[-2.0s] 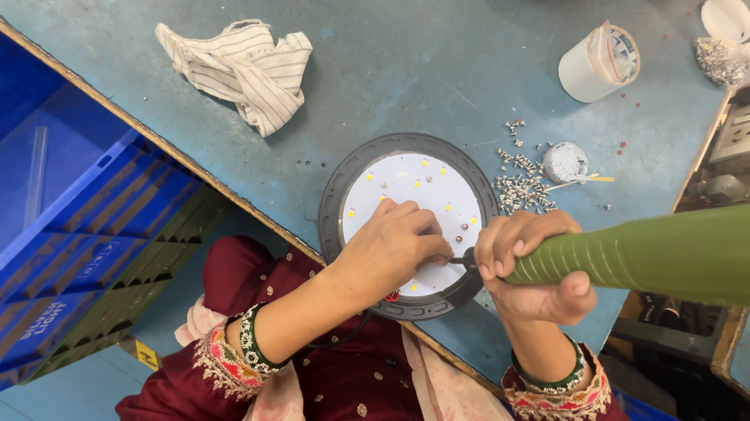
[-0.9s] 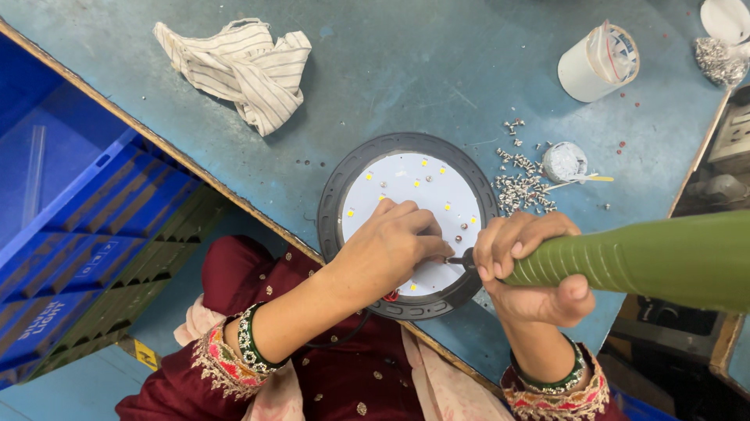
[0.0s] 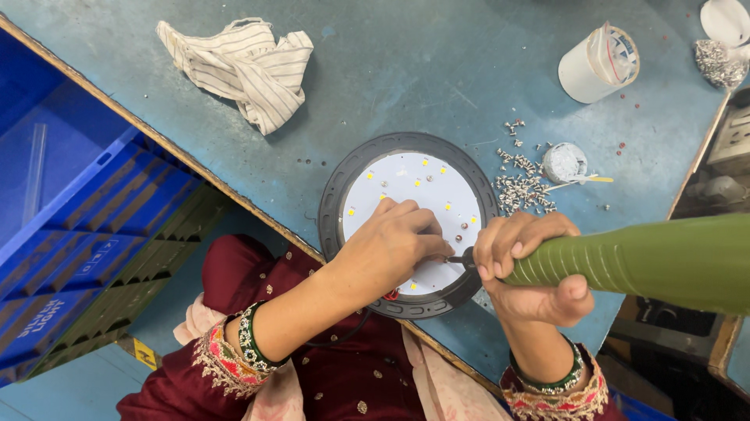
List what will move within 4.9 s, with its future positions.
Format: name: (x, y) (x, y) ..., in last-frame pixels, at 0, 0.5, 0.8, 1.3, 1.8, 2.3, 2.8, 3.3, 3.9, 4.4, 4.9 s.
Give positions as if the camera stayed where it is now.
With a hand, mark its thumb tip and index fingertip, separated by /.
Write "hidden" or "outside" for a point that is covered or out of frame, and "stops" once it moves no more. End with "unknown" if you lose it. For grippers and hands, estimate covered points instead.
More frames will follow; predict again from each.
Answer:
green electric screwdriver: (627, 260) (627, 261) (626, 265) (625, 277) (658, 288) (674, 256) (656, 260) (626, 275) (635, 270) (663, 260) (661, 257)
round LED lamp with black rim: (409, 226) (409, 226) (409, 226) (409, 226) (409, 226) (411, 219) (413, 227) (406, 205) (402, 211) stops
left hand: (434, 259)/(445, 257) (436, 258)/(446, 255) (437, 258)/(447, 255) (432, 259)/(451, 256) (436, 255)/(451, 247) (428, 330)/(432, 287) (412, 325)/(428, 292) (357, 295)/(379, 274) (371, 301)/(386, 266) (445, 234)/(441, 227) (405, 210)/(407, 201)
right hand: (586, 288)/(520, 256) (583, 289)/(519, 258) (580, 294)/(515, 259) (567, 302)/(513, 270) (659, 318)/(584, 270) (685, 265)/(629, 240) (685, 270)/(633, 244) (663, 294)/(623, 263) (681, 295)/(625, 260) (636, 257)/(613, 231) (629, 258)/(604, 235)

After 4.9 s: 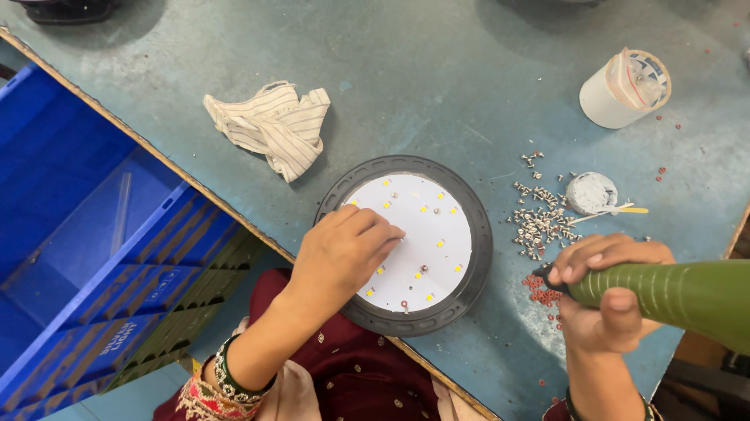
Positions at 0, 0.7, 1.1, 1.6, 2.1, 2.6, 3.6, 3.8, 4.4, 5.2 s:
green electric screwdriver: (662, 294) (608, 254) (560, 180) (554, 207) (536, 179) (527, 175) (527, 173) (531, 171) (565, 206) (559, 181)
right hand: (621, 294)/(604, 268) (533, 292)/(493, 246) (491, 232)/(450, 211) (502, 249)/(458, 221) (470, 227)/(441, 205) (461, 220)/(436, 203) (463, 219)/(435, 204) (469, 214)/(441, 201) (547, 241)/(488, 206) (495, 230)/(456, 205)

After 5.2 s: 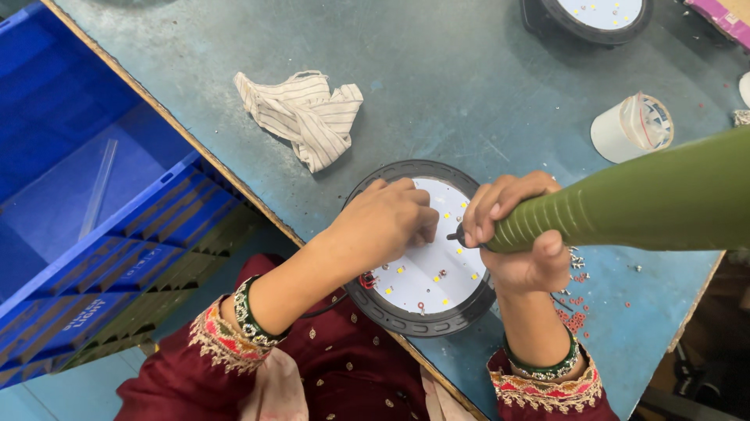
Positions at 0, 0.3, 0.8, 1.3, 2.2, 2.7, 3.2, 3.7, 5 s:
green electric screwdriver: (615, 205) (613, 203) (599, 207) (589, 209) (580, 198) (583, 195) (581, 204) (581, 203) (741, 251)
left hand: (420, 243)/(421, 241) (419, 247)/(419, 240) (422, 249)/(421, 240) (423, 249)/(420, 239) (422, 246)/(421, 238) (423, 245)/(422, 239) (423, 246)/(422, 239) (424, 245)/(423, 237) (443, 274)/(445, 257)
right hand: (552, 242)/(501, 215) (534, 242)/(486, 218) (533, 247)/(475, 224) (545, 248)/(481, 223) (539, 235)/(476, 218) (540, 236)/(476, 218) (543, 241)/(478, 220) (545, 240)/(480, 219) (612, 284)/(563, 255)

